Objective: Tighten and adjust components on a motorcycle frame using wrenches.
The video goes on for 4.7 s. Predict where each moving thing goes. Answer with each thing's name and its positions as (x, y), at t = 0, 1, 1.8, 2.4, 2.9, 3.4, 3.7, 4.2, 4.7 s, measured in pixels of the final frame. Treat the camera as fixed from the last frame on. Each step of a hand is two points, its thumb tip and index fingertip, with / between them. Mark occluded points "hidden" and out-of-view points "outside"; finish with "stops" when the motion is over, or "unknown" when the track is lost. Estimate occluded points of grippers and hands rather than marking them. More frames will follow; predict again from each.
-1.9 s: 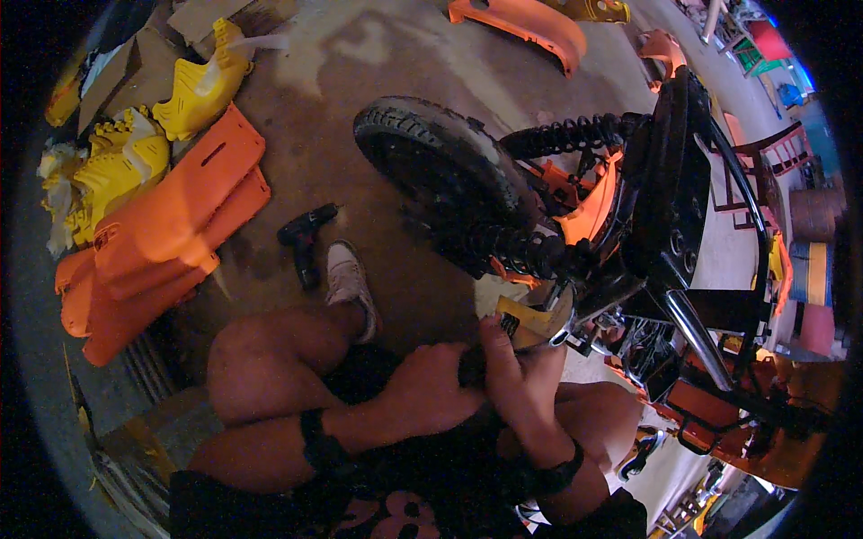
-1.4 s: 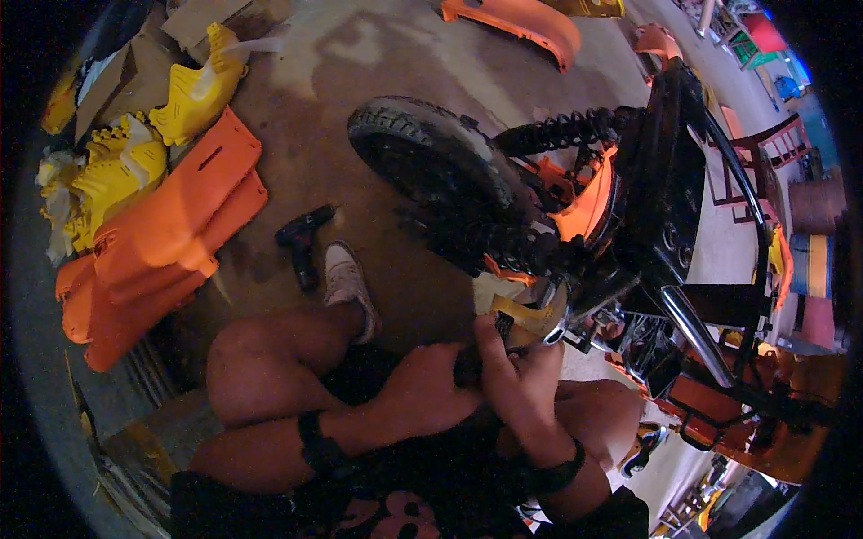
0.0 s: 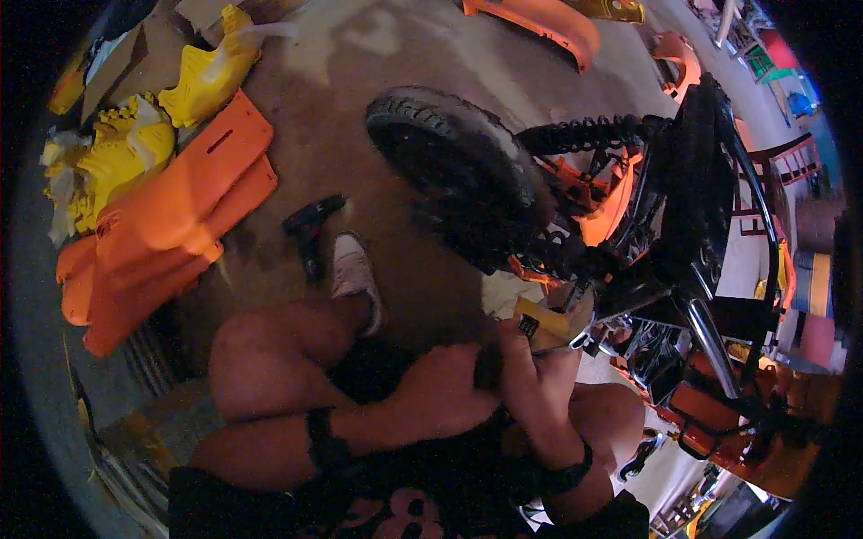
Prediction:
large adjustable wrench with black grip: (507, 345) (503, 348) (501, 349) (502, 350) (505, 346) (492, 340) (491, 334) stops
left hand: (499, 391)/(486, 364) (499, 389)/(483, 368) (498, 392)/(482, 373) (501, 390)/(485, 363) (503, 391)/(482, 364) (493, 376)/(483, 347) stops
right hand: (509, 327)/(518, 315) (513, 316)/(515, 313) (511, 316)/(509, 316) (515, 315)/(512, 315) (512, 317)/(512, 314) (493, 319)/(497, 322) (499, 315)/(500, 334) (490, 316)/(495, 324) (495, 313)/(497, 332)

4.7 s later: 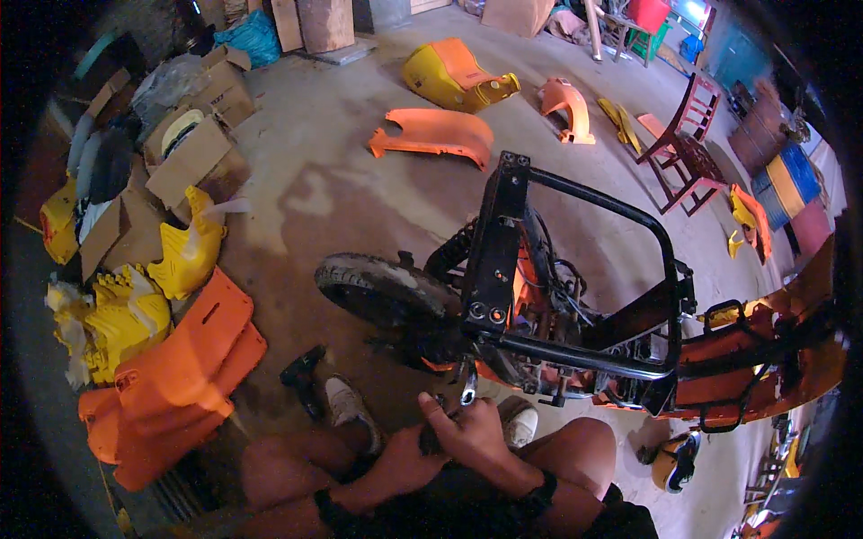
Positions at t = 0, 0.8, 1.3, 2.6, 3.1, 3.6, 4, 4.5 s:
right hand: (426, 400)/(441, 414) (426, 400)/(438, 412) (427, 400)/(441, 415) (422, 404)/(440, 405) (423, 404)/(441, 408) (422, 403)/(438, 403) stops

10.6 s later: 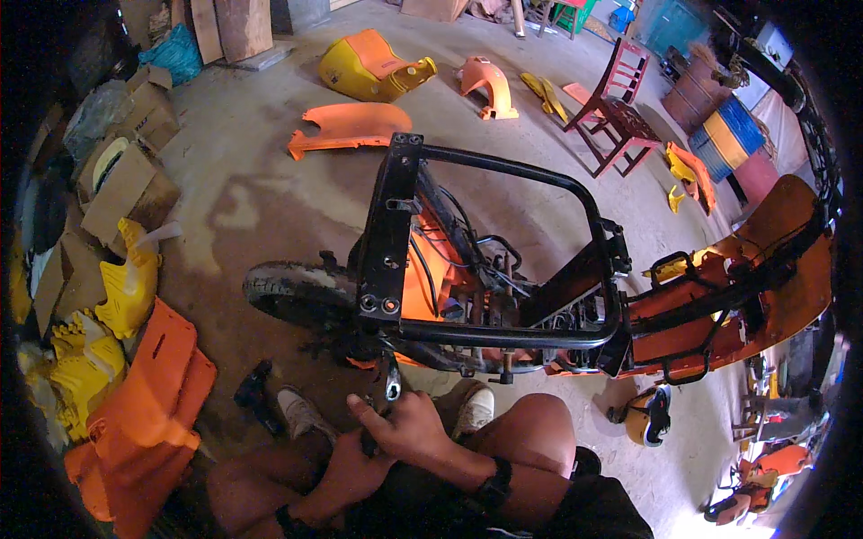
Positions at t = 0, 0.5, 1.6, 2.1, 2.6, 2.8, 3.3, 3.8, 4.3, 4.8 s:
large adjustable wrench with black grip: (369, 416) (369, 416) (369, 416) (369, 416) (368, 415) (369, 415) (381, 416) (372, 408) (338, 459) (324, 475)
left hand: (398, 449)/(386, 437) (398, 450)/(382, 436) (397, 449)/(386, 432) (398, 450)/(386, 433) (398, 449)/(383, 431) (397, 449)/(381, 433) (407, 443)/(396, 431) (402, 423)/(393, 409) (377, 487)/(368, 480) (360, 514)/(346, 499)
right hand: (352, 402)/(389, 430) (355, 402)/(388, 432) (352, 403)/(385, 430) (351, 402)/(385, 429) (350, 402)/(386, 430) (352, 404)/(384, 426) (358, 397)/(385, 413) (349, 400)/(375, 403) (325, 462)/(343, 443) (311, 466)/(329, 450)

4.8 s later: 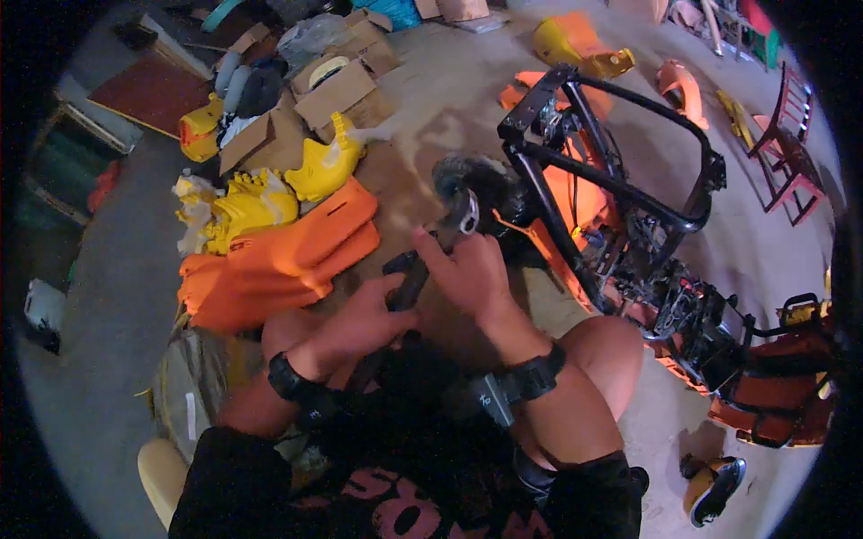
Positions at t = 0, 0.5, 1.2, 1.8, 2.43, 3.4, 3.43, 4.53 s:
large adjustable wrench with black grip: (423, 263) (492, 300) (488, 278) (495, 282) (483, 286) (465, 265) stops
left hand: (425, 318)/(424, 305) (478, 341)/(479, 316) (457, 289)/(462, 313) (461, 296)/(457, 319) (457, 324)/(465, 323) (413, 295)/(423, 275) (414, 294)/(423, 274) (424, 298)/(422, 271)
right hand: (419, 238)/(440, 251) (494, 270)/(494, 290) (500, 251)/(505, 250) (507, 255)/(516, 259) (505, 258)/(483, 271) (495, 245)/(485, 250) (495, 246)/(485, 251) (477, 231)/(481, 239)

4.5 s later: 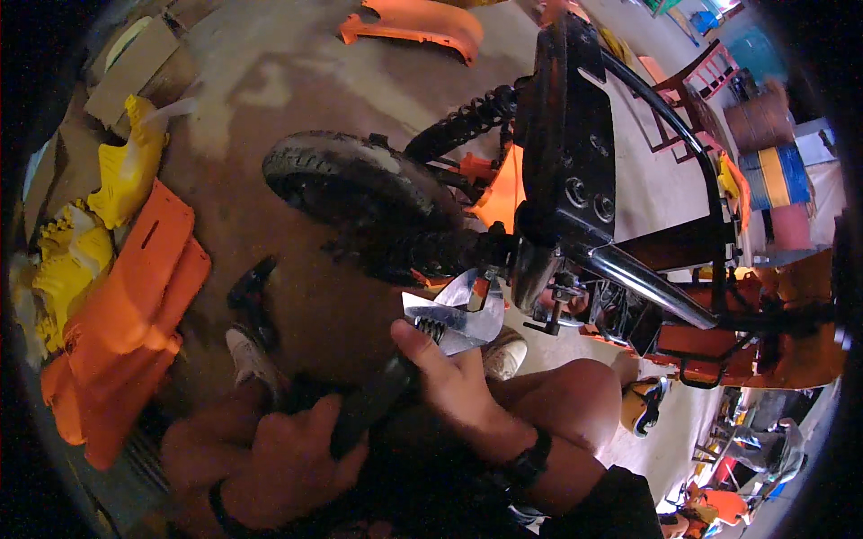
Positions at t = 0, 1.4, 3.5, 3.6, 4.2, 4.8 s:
left hand: (361, 444)/(336, 407) (363, 435)/(336, 399) (374, 444)/(344, 404) (373, 443)/(343, 403) (373, 442)/(343, 401) (381, 451)/(346, 404)
right hand: (402, 323)/(395, 311) (400, 309)/(377, 326) (427, 311)/(418, 310) (425, 312)/(420, 308) (428, 309)/(419, 297) (429, 309)/(422, 297)

